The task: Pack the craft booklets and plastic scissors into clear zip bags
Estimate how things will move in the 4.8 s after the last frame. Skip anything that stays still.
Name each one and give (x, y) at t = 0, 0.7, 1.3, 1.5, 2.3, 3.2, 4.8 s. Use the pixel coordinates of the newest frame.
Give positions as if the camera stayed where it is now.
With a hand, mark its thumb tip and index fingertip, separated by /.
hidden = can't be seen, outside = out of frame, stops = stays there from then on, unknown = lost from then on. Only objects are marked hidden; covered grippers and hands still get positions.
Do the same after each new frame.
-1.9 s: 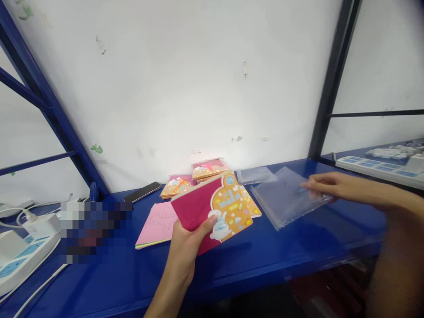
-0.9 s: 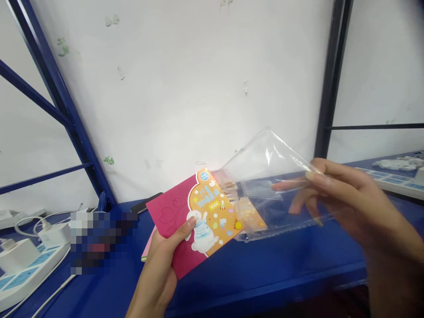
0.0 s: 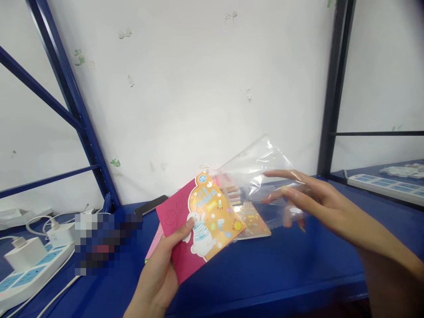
magenta craft booklet: (200, 225) (202, 227) (205, 228) (202, 228) (186, 212) (211, 183) (200, 242)
clear zip bag: (258, 185) (252, 186) (252, 188) (251, 188) (237, 187) (216, 229) (200, 240)
left hand: (197, 222)/(192, 211) (201, 223)/(192, 209) (201, 225)/(193, 211) (199, 225)/(188, 211) (197, 219)/(187, 208) (199, 220)/(191, 200) (184, 215)/(189, 212)
right hand: (281, 193)/(264, 176) (274, 193)/(260, 172) (277, 188)/(264, 167) (276, 188)/(262, 170) (265, 198)/(277, 155) (237, 200)/(226, 193) (211, 215)/(207, 216)

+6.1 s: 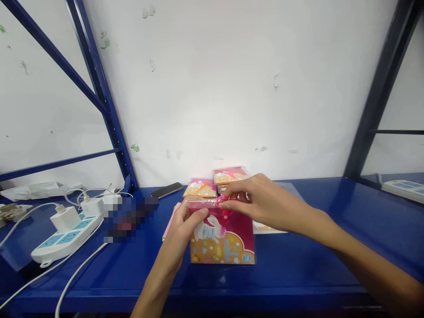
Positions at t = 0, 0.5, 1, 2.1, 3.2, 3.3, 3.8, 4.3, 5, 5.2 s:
magenta craft booklet: (222, 235) (230, 232) (235, 232) (235, 232) (238, 234) (238, 234) (236, 233) (235, 231) (187, 206) (167, 207)
clear zip bag: (222, 232) (230, 231) (235, 229) (235, 230) (238, 232) (238, 232) (237, 232) (235, 230) (187, 204) (167, 205)
pink plastic scissors: (224, 208) (229, 238) (233, 237) (233, 237) (235, 243) (235, 243) (234, 241) (233, 239) (186, 205) (166, 204)
left hand: (210, 206)/(211, 199) (217, 207)/(213, 202) (214, 209)/(211, 206) (213, 211)/(211, 202) (221, 216)/(198, 230) (220, 216)/(198, 230) (221, 214)/(218, 202) (223, 228)/(219, 210) (177, 199)/(176, 196) (159, 201)/(158, 197)
right hand: (222, 203)/(225, 208) (243, 217)/(231, 190) (263, 205)/(256, 204) (266, 211)/(266, 212) (257, 215)/(250, 209) (257, 215)/(251, 209) (255, 212)/(250, 208) (254, 209)/(249, 205) (245, 215)/(238, 203) (218, 226)/(214, 223)

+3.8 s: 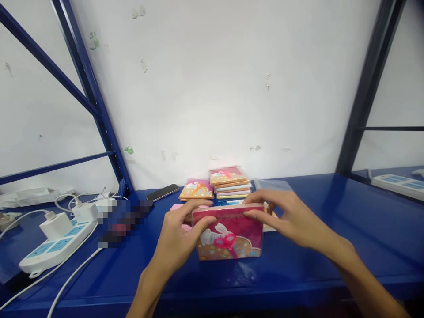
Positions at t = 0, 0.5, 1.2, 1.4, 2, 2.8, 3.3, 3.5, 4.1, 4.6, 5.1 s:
magenta craft booklet: (229, 234) (230, 232) (179, 209) (157, 210) (176, 188) (186, 190) (188, 189) (187, 189) (194, 185) stops
clear zip bag: (229, 232) (229, 231) (179, 207) (158, 208) (177, 187) (186, 189) (188, 188) (188, 188) (194, 184) stops
pink plastic scissors: (227, 242) (226, 240) (180, 208) (160, 207) (180, 186) (187, 187) (188, 186) (188, 186) (192, 185) stops
pink craft sheet stack: (182, 210) (182, 210) (182, 210) (182, 210) (182, 210) (182, 210) (182, 210) (182, 210) (186, 223) (183, 223) (185, 221)
left hand: (215, 215)/(211, 203) (217, 229)/(214, 211) (170, 202)/(170, 198) (152, 204)/(152, 200) (153, 194)/(157, 194) (165, 199)/(165, 195) (167, 200)/(168, 198) (169, 201)/(169, 200) (185, 214)/(179, 208) (165, 201)/(167, 201) (167, 203)/(169, 197)
right hand: (248, 212)/(243, 208) (247, 209)/(243, 205) (239, 215)/(233, 203) (212, 228)/(209, 225) (194, 196)/(194, 202) (188, 205)/(192, 204) (194, 197)/(192, 200) (196, 197)/(194, 200) (198, 214)/(211, 219) (202, 219)/(212, 223) (202, 219)/(212, 223)

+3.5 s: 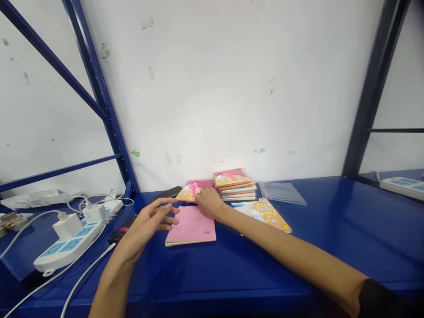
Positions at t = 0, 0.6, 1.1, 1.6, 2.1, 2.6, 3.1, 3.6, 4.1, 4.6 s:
magenta craft booklet: (195, 191) (204, 187) stops
clear zip bag: (195, 190) (203, 186) stops
pink craft sheet stack: (191, 226) (197, 224) (192, 224) (194, 221) (197, 222) (200, 211) (205, 214) (206, 214) stops
orange bunny cover card: (264, 216) (264, 216) (264, 216) (264, 216) (264, 216) (264, 216) (264, 216) (264, 216) (264, 216) (274, 225)
left hand: (177, 202)/(177, 202) (193, 216)/(186, 210) (173, 203)/(174, 202) (174, 204)/(176, 198) (185, 210)/(181, 203) (194, 213)/(186, 193) (202, 210)/(194, 198) (206, 212)/(202, 204) (208, 212)/(203, 204) (208, 210)/(205, 204)
right hand: (201, 199)/(200, 202) (205, 215)/(217, 221) (209, 220)/(218, 225) (209, 221)/(219, 225) (209, 221)/(218, 224) (208, 198)/(208, 191) unknown

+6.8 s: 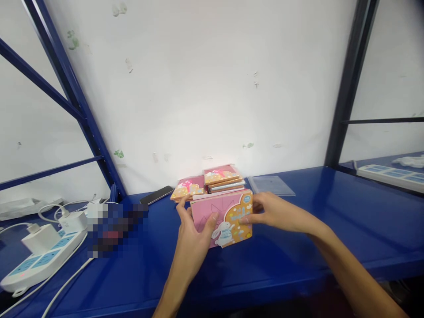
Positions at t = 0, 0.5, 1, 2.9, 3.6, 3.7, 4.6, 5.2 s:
pink craft sheet stack: (219, 219) (219, 221) (219, 223) (194, 214) stops
orange bunny cover card: (236, 223) (237, 222) (237, 222) (212, 209) (210, 204) stops
clear zip bag: (271, 185) (271, 185) (271, 185) (280, 185) (276, 190) (272, 190) (267, 191) (264, 189)
left hand: (216, 210)/(191, 195) (230, 217)/(220, 205) (230, 225)/(224, 213) (207, 210)/(192, 192) (204, 208)/(187, 190) stops
right hand: (241, 223)/(234, 219) (240, 224)/(235, 219) (268, 202)/(260, 199) (310, 164)/(327, 188) (294, 166)/(282, 180) (291, 167)/(279, 182) (282, 168)/(275, 180) (284, 165)/(269, 171)

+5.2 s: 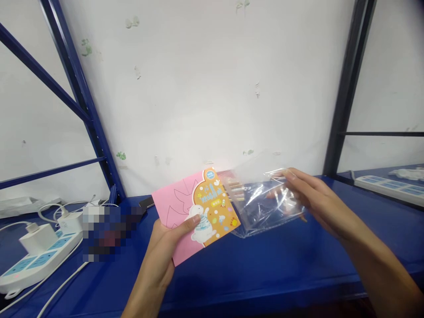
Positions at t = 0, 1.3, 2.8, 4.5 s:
pink craft sheet stack: (194, 216) (205, 222) (199, 216) (209, 222)
orange bunny cover card: (213, 208) (221, 218) (217, 213) (210, 235)
clear zip bag: (264, 196) (265, 195) (237, 199) (209, 220)
left hand: (205, 213)/(188, 194) (207, 220)/(204, 211) (206, 216)/(196, 197) (200, 207)/(191, 196)
right hand: (283, 174)/(269, 178) (286, 171)/(267, 167) (258, 200)/(246, 190) (230, 202)/(220, 194)

